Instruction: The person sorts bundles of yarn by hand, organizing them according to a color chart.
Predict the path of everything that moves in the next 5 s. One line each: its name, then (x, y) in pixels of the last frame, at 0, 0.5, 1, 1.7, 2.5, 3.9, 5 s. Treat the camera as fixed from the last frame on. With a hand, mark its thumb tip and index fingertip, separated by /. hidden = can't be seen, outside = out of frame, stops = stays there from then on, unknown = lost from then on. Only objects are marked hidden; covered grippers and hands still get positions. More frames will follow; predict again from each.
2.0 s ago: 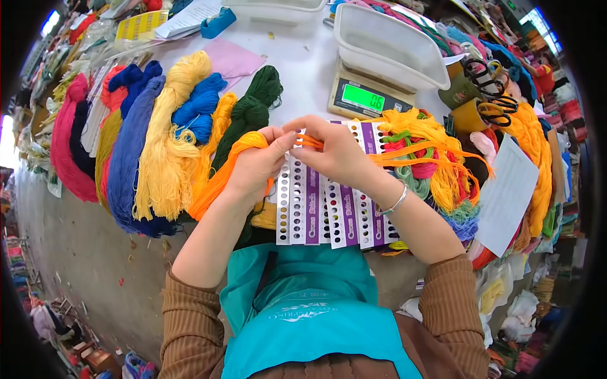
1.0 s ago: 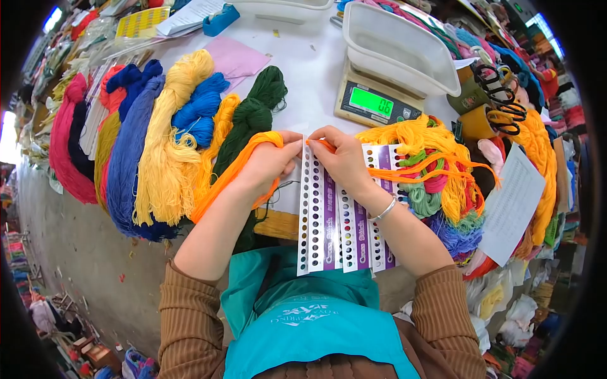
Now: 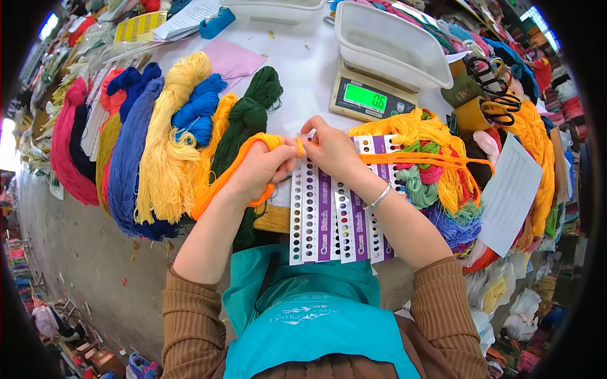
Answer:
orange yarn bundle: (258, 139) (272, 141) (172, 165) (193, 113) (138, 234) (242, 286) (260, 286)
dark green yarn skein: (248, 117) (248, 117) (248, 117) (240, 158) (36, 187) (86, 175) (86, 175)
orange yarn strands: (394, 158) (396, 158) (229, 116) (252, 97) (249, 118) stops
white and purple thread card: (299, 207) (296, 208) (297, 206) (297, 202) (298, 202) (291, 217) (291, 217)
left hand: (292, 144)/(295, 153) (302, 147)/(305, 144) (156, 92)/(152, 102) (251, 128)/(236, 106) unknown
right hand: (299, 141)/(308, 134) (302, 138)/(299, 132) (304, 137)/(302, 142) (306, 135)/(302, 138) (298, 137)/(305, 142) (263, 289)/(260, 283) (273, 281)/(270, 274)

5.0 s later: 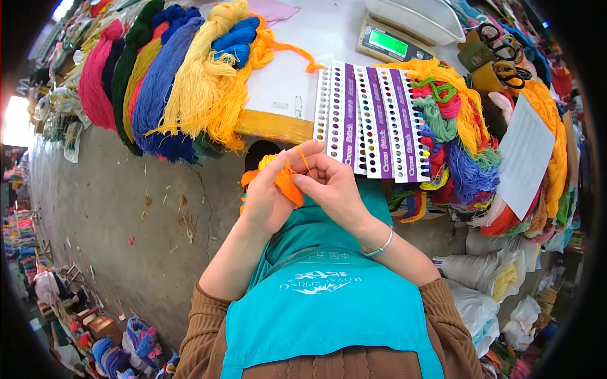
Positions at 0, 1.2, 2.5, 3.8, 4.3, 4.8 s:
orange yarn bundle: (283, 180) (280, 179) (281, 180) (267, 163) (265, 163) (271, 164)
left hand: (280, 151)/(314, 142) (277, 153)/(310, 146) (277, 153)/(313, 152) (285, 176)/(291, 148) (284, 174)/(290, 148) (265, 154)/(290, 145)

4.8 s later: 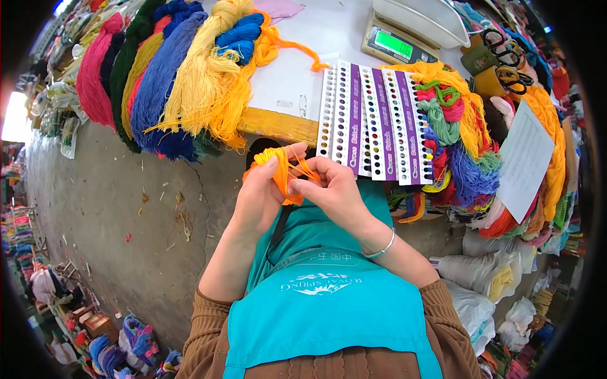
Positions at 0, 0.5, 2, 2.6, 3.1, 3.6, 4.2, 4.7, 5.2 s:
orange yarn bundle: (277, 165) (258, 174) (181, 171) (309, 61) (307, 61) (316, 52) (306, 51) (300, 48) (326, 52)
orange yarn strands: (305, 171) (313, 167) (465, 115) (428, 122) (442, 131) (438, 130) (441, 127) (442, 126) (444, 121)
left hand: (271, 154)/(296, 145) (281, 188)/(290, 168) (193, 146)/(215, 115) (346, 56)/(344, 65) (335, 61)/(336, 61) (348, 58)/(351, 63) (337, 54)/(339, 60) (334, 47)/(336, 54) (356, 59)/(356, 64)
right hand: (297, 182)/(297, 178) (291, 181)/(295, 179) (454, 57)/(437, 29) (356, 70)/(352, 59) (353, 59)/(351, 62) (354, 59)/(356, 62) (357, 62)/(352, 61) (350, 60)/(351, 63) (352, 51)/(349, 60)

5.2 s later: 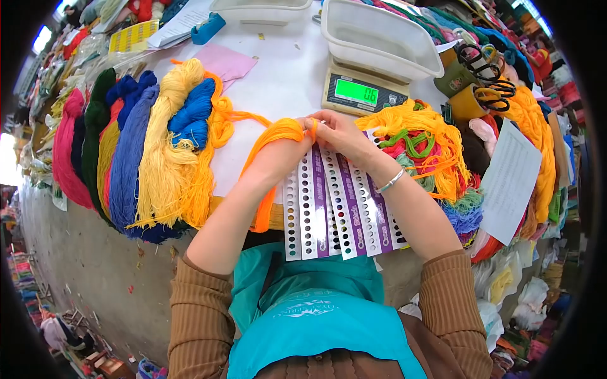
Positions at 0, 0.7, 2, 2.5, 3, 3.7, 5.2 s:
orange yarn bundle: (280, 131) (196, 198) (107, 160) (102, 348) (202, 298) (242, 279) (227, 266)
orange yarn strands: (417, 171) (233, 149) (229, 105) stops
white and purple thread card: (314, 199) (315, 199) (314, 202) (318, 198) (295, 235) stops
left hand: (312, 133)/(314, 136) (166, 146)/(173, 131) (62, 114)/(72, 107) (72, 328)/(81, 313) (176, 285)/(200, 261) (221, 269)/(254, 252) (241, 272)/(245, 248)
right hand: (307, 125)/(307, 130) (310, 117)/(309, 137) (306, 131)/(305, 137) (306, 138)/(301, 125) (241, 270)/(236, 263) (267, 261)/(266, 265) (254, 271)/(255, 272)

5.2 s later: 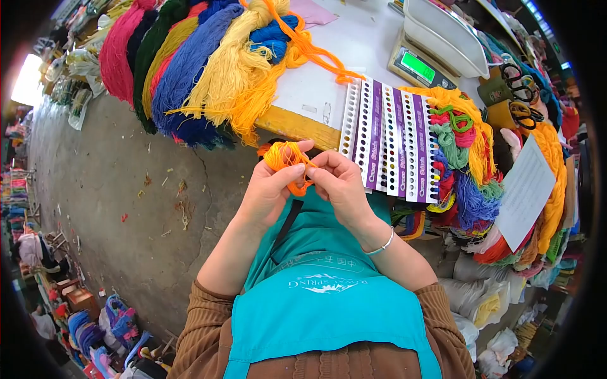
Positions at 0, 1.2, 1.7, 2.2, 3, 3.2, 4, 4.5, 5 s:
orange yarn bundle: (283, 157) (286, 167) (275, 157) (274, 156) (276, 156) (277, 155) (284, 163) (273, 152) (187, 159)
orange yarn strands: (311, 165) (314, 161) (309, 159) (310, 157) (312, 155) (313, 155) (311, 156) (309, 151) (377, 87)
left hand: (298, 165)/(306, 145) (281, 154)/(309, 143) (298, 169)/(299, 141) (291, 167)/(297, 141) (293, 168)/(301, 143) (293, 167)/(301, 143) (279, 152)/(300, 141) (283, 158)/(295, 154) (124, 173)/(124, 180)
right hand: (311, 170)/(310, 172) (306, 170)/(306, 170) (310, 168)/(310, 172) (312, 167)/(312, 170) (316, 164)/(315, 167) (316, 165)/(314, 168) (311, 167)/(309, 168) (310, 165)/(313, 168) (457, 57)/(446, 55)

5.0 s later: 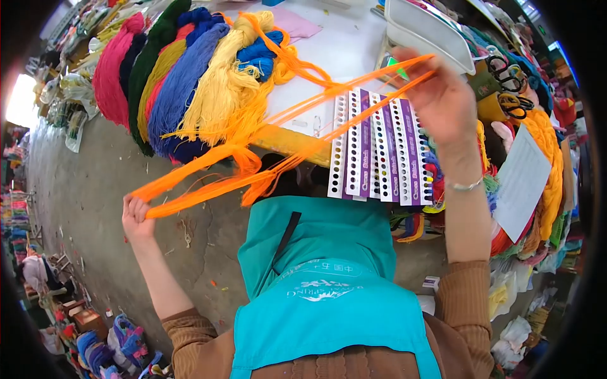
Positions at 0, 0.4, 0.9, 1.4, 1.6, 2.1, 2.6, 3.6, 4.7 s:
orange yarn bundle: (185, 180) (171, 222) (204, 166) (367, 102) (358, 92) (346, 83) (357, 79) (356, 79) (347, 74)
orange yarn strands: (360, 99) (468, 117) (479, 144) (475, 152) (467, 150) (467, 150) (467, 149) (469, 141) (383, 91)
left hand: (125, 196)/(126, 203) (102, 230)/(104, 236) (222, 141)/(244, 118) (398, 110)/(392, 116) (389, 97)/(383, 105) (371, 93)/(373, 95) (384, 92)/(382, 96) (381, 92)/(383, 98) (372, 83)/(368, 79)

